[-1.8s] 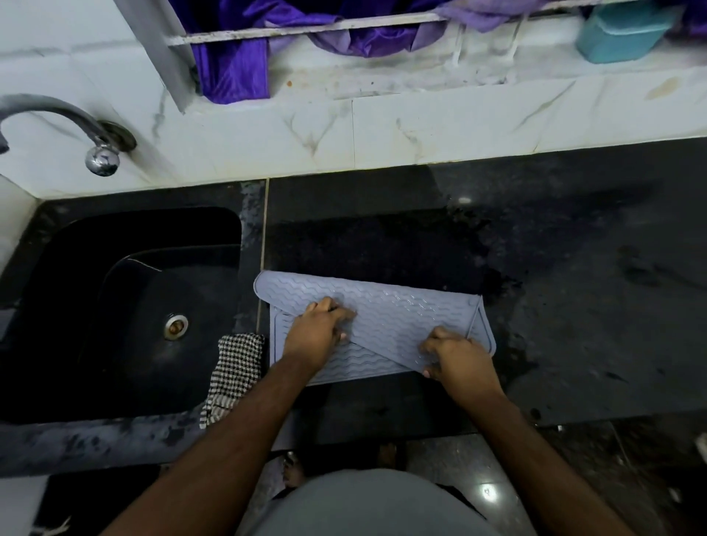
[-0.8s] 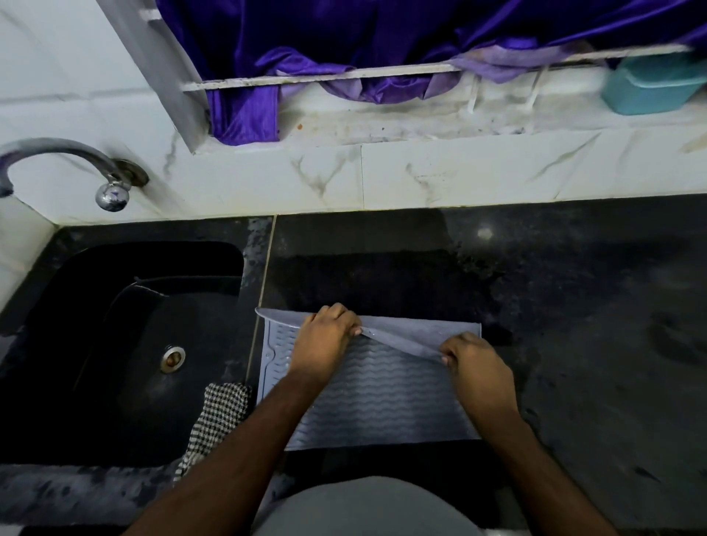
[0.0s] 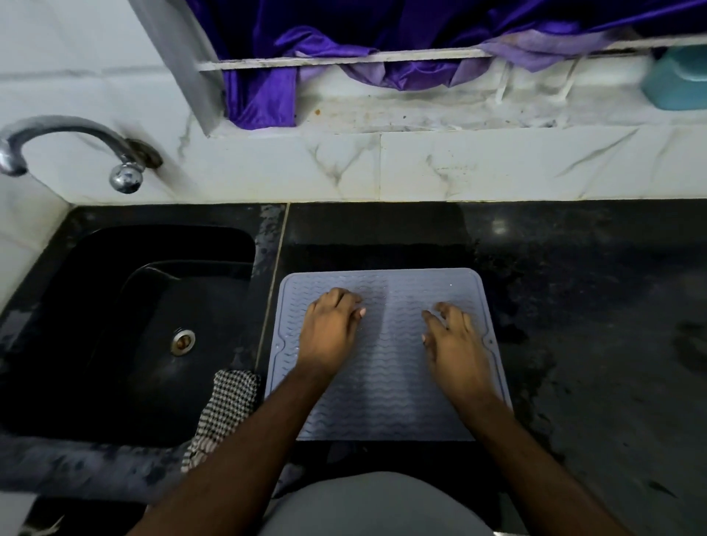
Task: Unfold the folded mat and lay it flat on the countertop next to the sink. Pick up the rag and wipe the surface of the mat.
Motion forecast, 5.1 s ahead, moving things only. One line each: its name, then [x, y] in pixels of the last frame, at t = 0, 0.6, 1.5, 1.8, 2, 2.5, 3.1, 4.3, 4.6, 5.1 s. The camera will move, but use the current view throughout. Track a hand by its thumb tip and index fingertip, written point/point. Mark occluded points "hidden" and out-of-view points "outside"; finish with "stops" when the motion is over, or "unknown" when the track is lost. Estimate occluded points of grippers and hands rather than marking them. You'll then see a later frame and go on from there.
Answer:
black-and-white checkered rag: [223, 414] [192, 453] [252, 407] [268, 392] [310, 363] [347, 292] [297, 289] [306, 326] [311, 313] [327, 323]
left hand: [360, 308]/[359, 299] [247, 388]/[235, 373] [231, 400]/[241, 402] [229, 372]/[249, 375] [236, 354]/[239, 352] [295, 348]/[277, 332] [290, 342]/[270, 320] [278, 350]/[268, 323] [279, 347]/[269, 323] [283, 349]/[278, 316]
right hand: [428, 332]/[428, 310] [330, 374]/[325, 354] [226, 406]/[245, 398] [245, 383]/[257, 368] [302, 347]/[311, 339] [331, 297]/[346, 267] [304, 304]/[283, 289] [298, 333]/[294, 326] [312, 326]/[292, 313] [331, 341]/[311, 332]

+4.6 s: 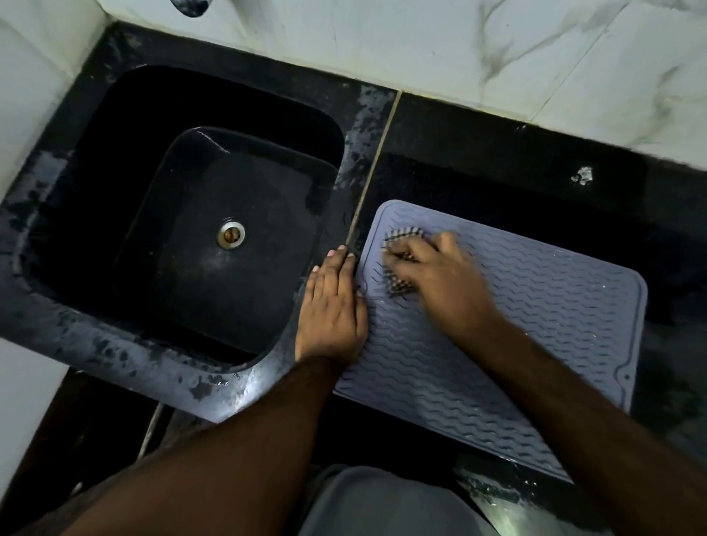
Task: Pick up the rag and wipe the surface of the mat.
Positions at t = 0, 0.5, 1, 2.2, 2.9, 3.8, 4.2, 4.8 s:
black-and-white checkered rag: [401, 259] [417, 275] [456, 265] [461, 251] [527, 269] [529, 281] [494, 270] [386, 227]
left hand: [357, 292]/[348, 257] [361, 295]/[363, 253] [362, 293]/[362, 255] [370, 254]/[382, 219] [370, 254]/[382, 223] [363, 263]/[373, 233] [369, 266]/[380, 235] [372, 269]/[363, 233]
right hand: [405, 281]/[383, 257] [424, 306]/[401, 286] [467, 287]/[442, 269] [483, 248]/[459, 225] [544, 273]/[524, 248] [561, 297]/[540, 270] [520, 276]/[505, 258] [399, 235]/[384, 206]

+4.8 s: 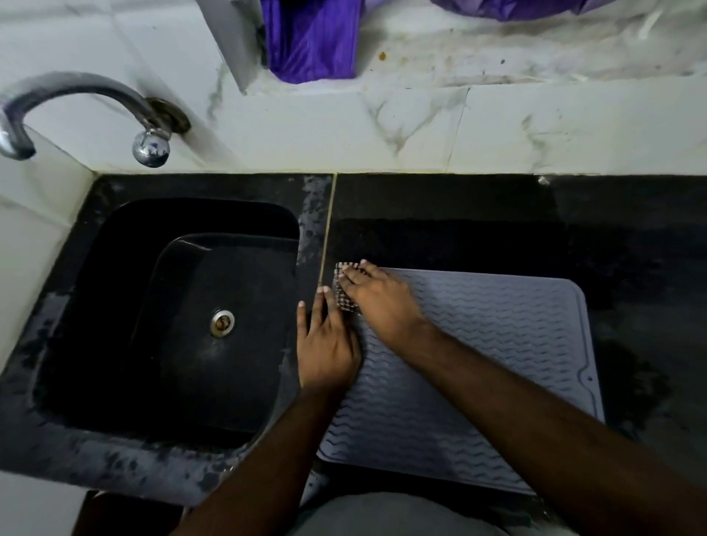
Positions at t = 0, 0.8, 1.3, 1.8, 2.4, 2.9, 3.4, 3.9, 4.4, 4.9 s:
black-and-white checkered rag: [346, 286] [561, 306] [465, 308] [514, 309] [501, 315] [407, 313] [437, 322] [404, 321] [352, 309] [350, 315]
left hand: [344, 326]/[330, 296] [392, 315]/[337, 318] [401, 324]/[347, 289] [406, 340]/[347, 284] [406, 338]/[345, 285] [399, 338]/[346, 285] [406, 339]/[347, 286] [393, 355]/[357, 310] [392, 368]/[362, 324] [400, 374]/[356, 321]
right hand: [358, 291]/[340, 269] [585, 321]/[569, 291] [488, 322]/[479, 304] [523, 329]/[542, 301] [528, 326]/[533, 288] [428, 326]/[418, 296] [455, 337]/[438, 307] [421, 343]/[404, 304] [366, 314]/[342, 290] [372, 319]/[331, 305]

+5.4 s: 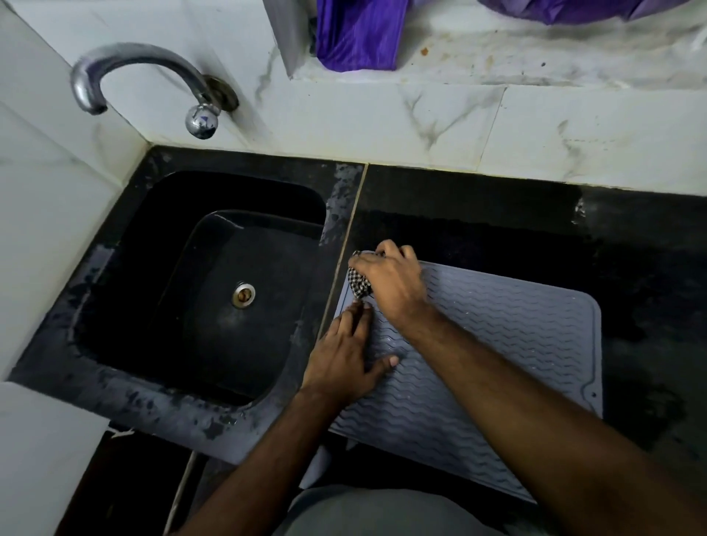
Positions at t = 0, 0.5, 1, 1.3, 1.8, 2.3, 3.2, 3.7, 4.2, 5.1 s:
black-and-white checkered rag: [359, 280] [382, 298] [387, 321] [389, 320] [434, 329] [474, 341] [559, 368] [561, 374] [530, 366] [435, 339]
left hand: [397, 351]/[364, 298] [393, 346]/[360, 316] [410, 360]/[361, 311] [413, 360]/[361, 309] [418, 362]/[364, 317] [417, 361]/[391, 305] [418, 365]/[393, 310] [418, 361]/[393, 308] stops
right hand: [371, 277]/[353, 260] [395, 313]/[376, 289] [387, 314]/[378, 297] [387, 322]/[372, 301] [443, 330]/[421, 305] [494, 348]/[466, 315] [567, 368]/[553, 345] [588, 402]/[585, 374] [556, 382]/[543, 347] [442, 351]/[428, 308]

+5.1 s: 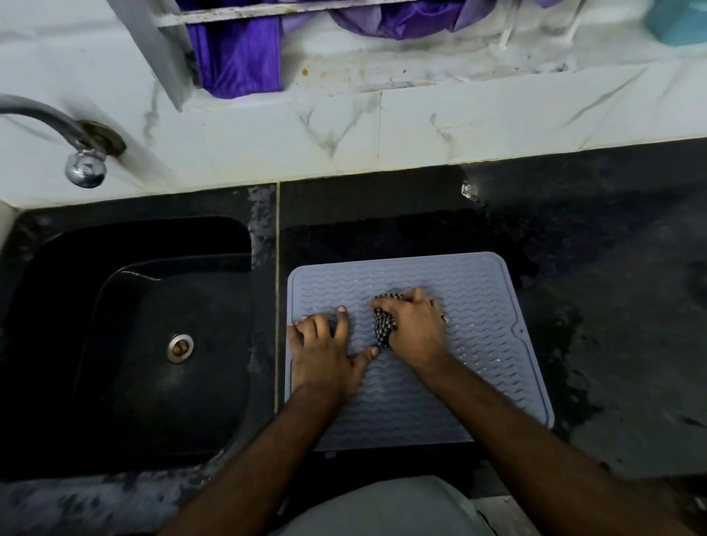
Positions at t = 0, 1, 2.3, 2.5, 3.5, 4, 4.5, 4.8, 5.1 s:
black-and-white checkered rag: [386, 320] [296, 335] [338, 330] [311, 327] [351, 334] [321, 335] [329, 333] [363, 333] [385, 335]
left hand: [374, 345]/[337, 305] [304, 375]/[289, 344] [314, 374]/[285, 346] [317, 371]/[288, 354] [360, 362]/[296, 352] [352, 368]/[302, 351] [349, 358]/[310, 333] [360, 357]/[305, 346] [374, 369]/[295, 361]
right hand: [395, 329]/[371, 295] [315, 335]/[278, 293] [353, 325]/[322, 311] [327, 326]/[291, 303] [355, 331]/[339, 316] [324, 337]/[305, 314] [338, 351]/[317, 325] [369, 347]/[348, 318] [394, 345]/[372, 316]

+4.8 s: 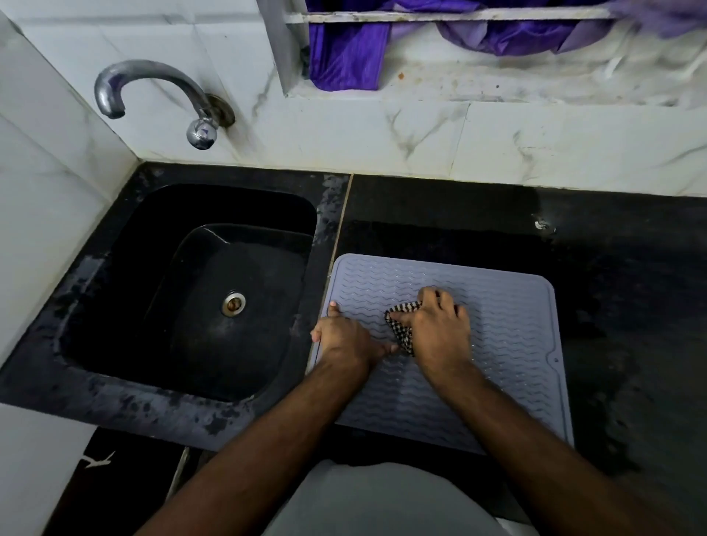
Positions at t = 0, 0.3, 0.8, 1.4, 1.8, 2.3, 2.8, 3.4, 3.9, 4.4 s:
black-and-white checkered rag: [401, 326] [422, 333] [457, 338] [510, 350] [544, 358] [548, 365] [524, 354] [504, 357] [490, 356] [466, 347]
left hand: [394, 348]/[344, 326] [404, 362]/[333, 336] [408, 362]/[337, 323] [410, 357]/[339, 328] [414, 354]/[342, 332] [416, 355]/[344, 329] [413, 358]/[339, 332] [411, 358]/[336, 332] [410, 360]/[338, 331] [410, 360]/[332, 337]
right hand: [404, 340]/[390, 309] [429, 345]/[413, 312] [466, 340]/[449, 321] [528, 354]/[510, 333] [565, 367]/[549, 339] [565, 378]/[557, 362] [533, 352]/[536, 355] [516, 359]/[501, 341] [507, 365]/[487, 334] [480, 345]/[461, 321]

